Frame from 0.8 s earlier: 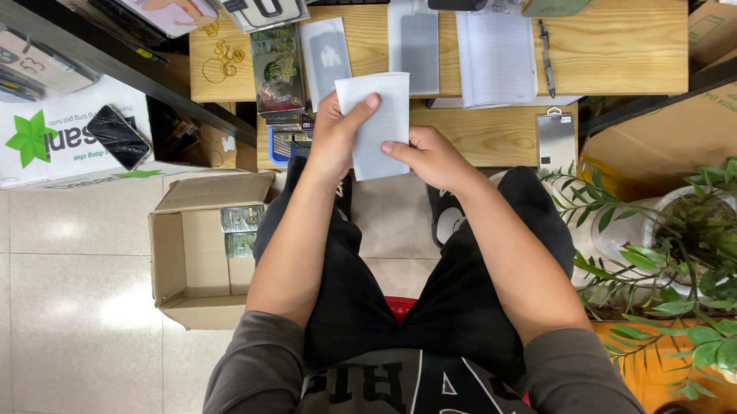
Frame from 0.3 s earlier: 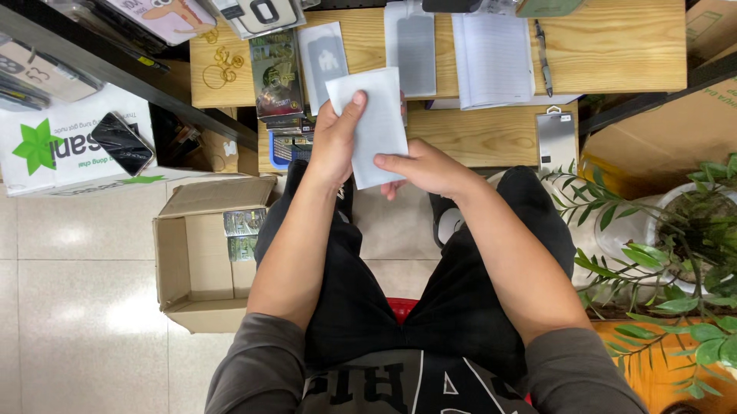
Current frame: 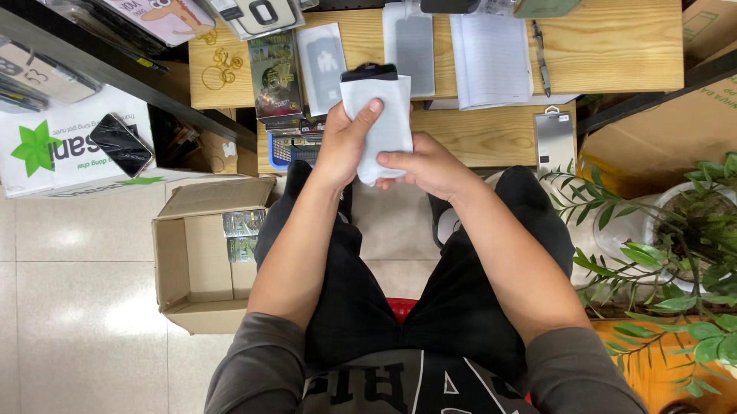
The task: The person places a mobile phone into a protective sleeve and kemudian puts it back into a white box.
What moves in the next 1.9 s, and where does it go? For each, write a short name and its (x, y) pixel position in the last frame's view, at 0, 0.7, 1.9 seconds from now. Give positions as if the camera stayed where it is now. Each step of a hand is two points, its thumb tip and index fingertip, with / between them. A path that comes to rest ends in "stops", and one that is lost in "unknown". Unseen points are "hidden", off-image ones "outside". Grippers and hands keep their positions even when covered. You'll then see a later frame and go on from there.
white translucent protective sleeve: (380, 129) (395, 150) (417, 168)
black mobile phone: (371, 76) (397, 89) (421, 114)
left hand: (386, 98)/(388, 106) (401, 122)/(406, 127) (434, 150)/(435, 146)
right hand: (373, 157)/(369, 158) (439, 105)/(418, 100) (455, 105)/(399, 93)

